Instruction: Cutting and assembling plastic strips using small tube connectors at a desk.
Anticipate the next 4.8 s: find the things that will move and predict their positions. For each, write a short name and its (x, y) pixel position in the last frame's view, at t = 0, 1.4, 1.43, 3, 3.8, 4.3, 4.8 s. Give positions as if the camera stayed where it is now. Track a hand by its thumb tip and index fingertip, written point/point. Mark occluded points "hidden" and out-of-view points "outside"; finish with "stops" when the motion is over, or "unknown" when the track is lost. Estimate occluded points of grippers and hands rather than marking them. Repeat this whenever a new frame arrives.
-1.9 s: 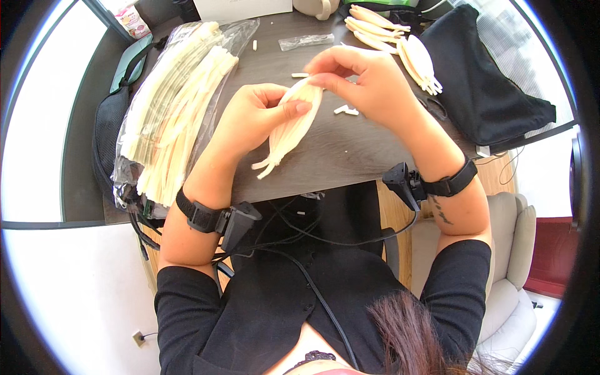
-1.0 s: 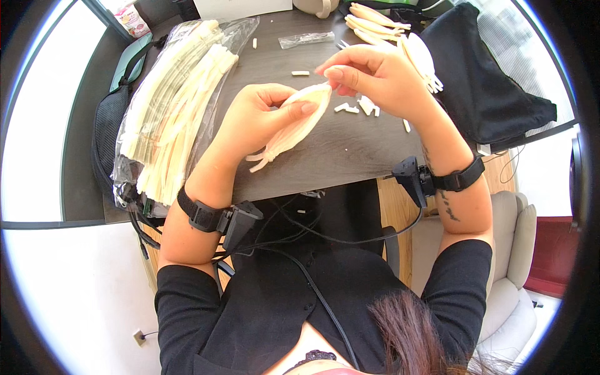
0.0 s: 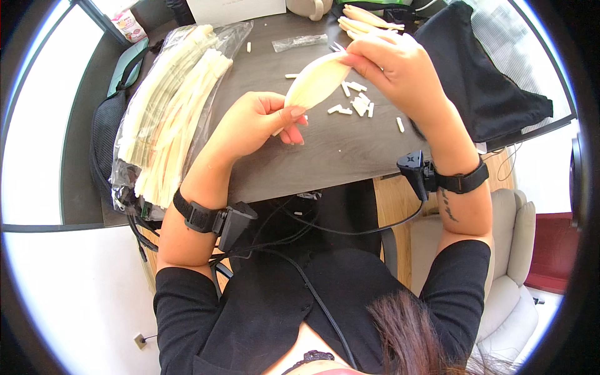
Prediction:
cream petal-shaped strip assembly: (315, 84) (412, 56) stops
clear bag of cream strips: (175, 110) (175, 110) (175, 110) (179, 116) (172, 124) stops
small cream strip offcuts: (355, 101) (355, 101) (355, 101) (350, 107) (326, 117) (342, 102) (342, 102)
left hand: (302, 110)/(302, 123) (283, 121)/(284, 100) (278, 132)/(279, 109) (182, 187)/(168, 180) (165, 193)/(158, 193) (183, 190)/(167, 187) (176, 186)/(165, 187)
right hand: (346, 60)/(353, 55) (402, 83)/(403, 58) (400, 97)/(400, 71) (289, 190)/(261, 143) (334, 155)/(318, 96) (355, 173)/(341, 134) (352, 173)/(342, 146)

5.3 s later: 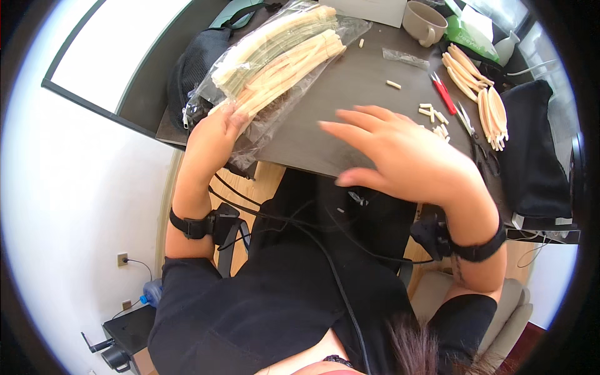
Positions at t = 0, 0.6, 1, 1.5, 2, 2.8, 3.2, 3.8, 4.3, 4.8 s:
clear bag of cream strips: (277, 67) (259, 79) (250, 82) (256, 82) (256, 84) (254, 80) (263, 67) stops
small bunch of long cream strips: hidden (259, 105) (242, 117) (200, 138) (221, 135) (133, 127) (233, 4) (333, 9) (336, 9) (338, 2)
left hand: (242, 114)/(235, 109) (239, 122)/(235, 127) (213, 139)/(217, 140) (153, 173)/(166, 175) (194, 174)/(183, 163) (106, 183)/(111, 187) (219, 38)/(218, 56) (300, 8)/outside outside outside
right hand: (352, 168)/(335, 118) (242, 77)/(250, 41) unknown

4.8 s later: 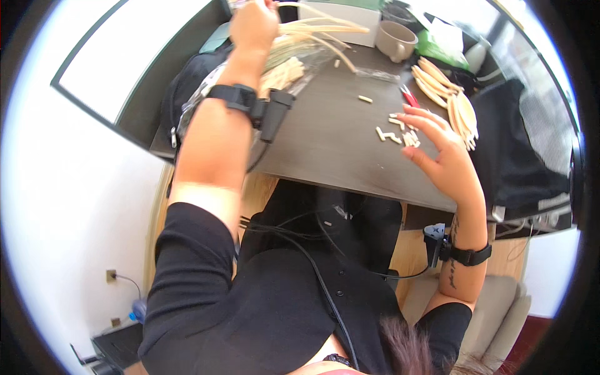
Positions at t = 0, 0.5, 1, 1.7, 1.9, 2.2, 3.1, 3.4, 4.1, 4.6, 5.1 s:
long cream strip: hidden hidden (374, 81) (496, 77) (521, 101) (490, 109) (349, 88) (347, 97) (357, 73) (347, 62) (343, 64)
long cream strip: hidden (232, 37) (354, 75) (334, 49) (360, 66) (342, 74) stops
left hand: (278, 2)/(270, 6) (193, 34)/(200, 38) (303, 107)/(304, 113) (314, 84)/(315, 89) (329, 92)/(323, 83) (388, 123)/(378, 88) (344, 55)/(338, 51) (337, 56)/(340, 52) (326, 49)/(332, 49) (329, 46)/(339, 46) (326, 45)/(337, 45)
right hand: (406, 154)/(403, 120) (391, 116)/(390, 93) (340, 95)/(348, 62) (490, 81)/(495, 74) (516, 105)/(518, 97) (501, 108)/(493, 94) (352, 78)/(345, 75) (350, 99)/(346, 85) (360, 86)/(359, 81) (365, 79)/(362, 79) (360, 84)/(361, 88)

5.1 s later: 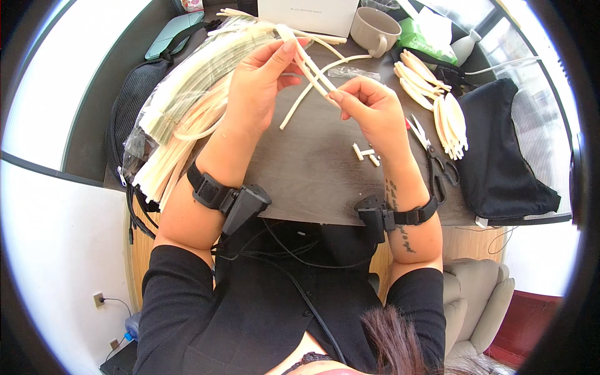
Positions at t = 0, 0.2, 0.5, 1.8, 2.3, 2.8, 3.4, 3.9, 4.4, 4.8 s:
long cream strip: (312, 68) (312, 71) (311, 72) (310, 74) (307, 71) (303, 70) (334, 46) (346, 43) (313, 107) (313, 107)
long cream strip: (310, 86) (310, 86) (310, 86) (310, 86) (310, 86) (310, 86) (321, 79) (302, 27) (360, 76) (326, 109)
left hand: (289, 45)/(303, 43) (289, 44)/(301, 42) (286, 46)/(296, 41) (281, 42)/(288, 41) (272, 42)/(278, 38) (263, 40)/(270, 36) (309, 81)/(307, 67) (290, 66)/(280, 54) (325, 95)/(334, 79) (305, 53)/(320, 62)
right hand: (334, 95)/(334, 98) (333, 97)/(334, 101) (334, 93)/(335, 99) (337, 86)/(335, 116) (341, 86)/(348, 114) (334, 89)/(342, 116) (356, 73)/(358, 97) (361, 70)/(360, 92) (348, 84)/(354, 56) (324, 116)/(313, 107)

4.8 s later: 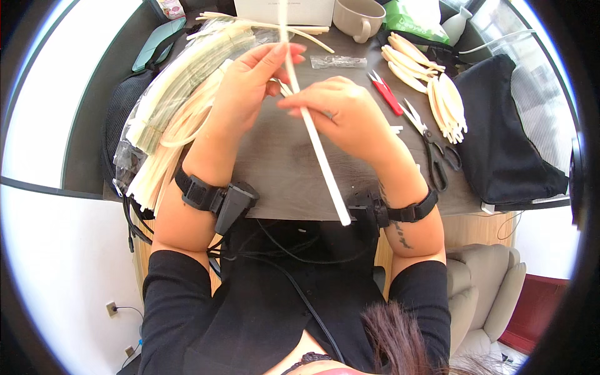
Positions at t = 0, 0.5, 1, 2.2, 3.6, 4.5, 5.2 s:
long cream strip: (300, 101) (306, 108) (301, 88) (279, 70) (275, 66) (275, 74) (274, 72)
left hand: (278, 46)/(298, 53) (282, 54)/(296, 60) (274, 46)/(289, 49) (253, 37)/(266, 34) (232, 37)/(241, 35) (233, 36)/(246, 31) (239, 37)/(246, 36)
right hand: (304, 109)/(291, 101) (308, 109)/(287, 95) (307, 105)/(298, 96) (310, 97)/(315, 115) (320, 77)/(307, 83) (307, 95)/(299, 117) (306, 95)/(306, 114)

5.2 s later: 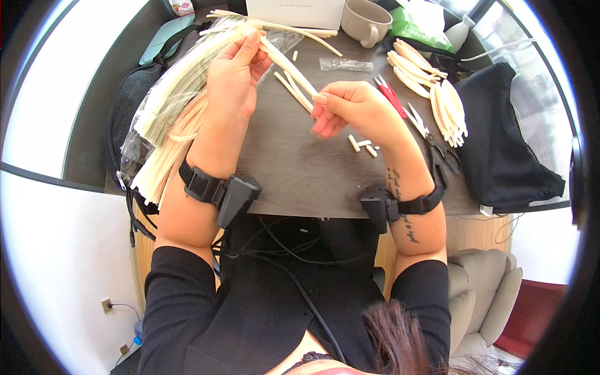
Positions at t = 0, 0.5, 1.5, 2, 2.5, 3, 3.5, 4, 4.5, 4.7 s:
long cream strip: (290, 68) (307, 100) stops
long cream strip: (295, 30) (280, 27) (288, 56) (294, 108) (330, 93) (330, 106) (330, 114) (316, 73) (307, 60) (308, 60)
left hand: (251, 35)/(258, 35) (285, 55)/(283, 51) (262, 36)/(269, 36) (291, 46)/(317, 66) (290, 46)/(310, 60) (262, 34)/(288, 41) (265, 37)/(289, 44) (277, 44)/(294, 42) (279, 45)/(298, 41) (277, 43)/(294, 36)
right hand: (315, 94)/(314, 113) (328, 44)/(331, 44) (326, 77)/(318, 81) (319, 116)/(297, 101) (331, 103)/(323, 97) (345, 97)/(338, 104) (337, 125)/(318, 108) (334, 118)/(326, 122) (341, 95)/(336, 105) (341, 92)/(336, 103)

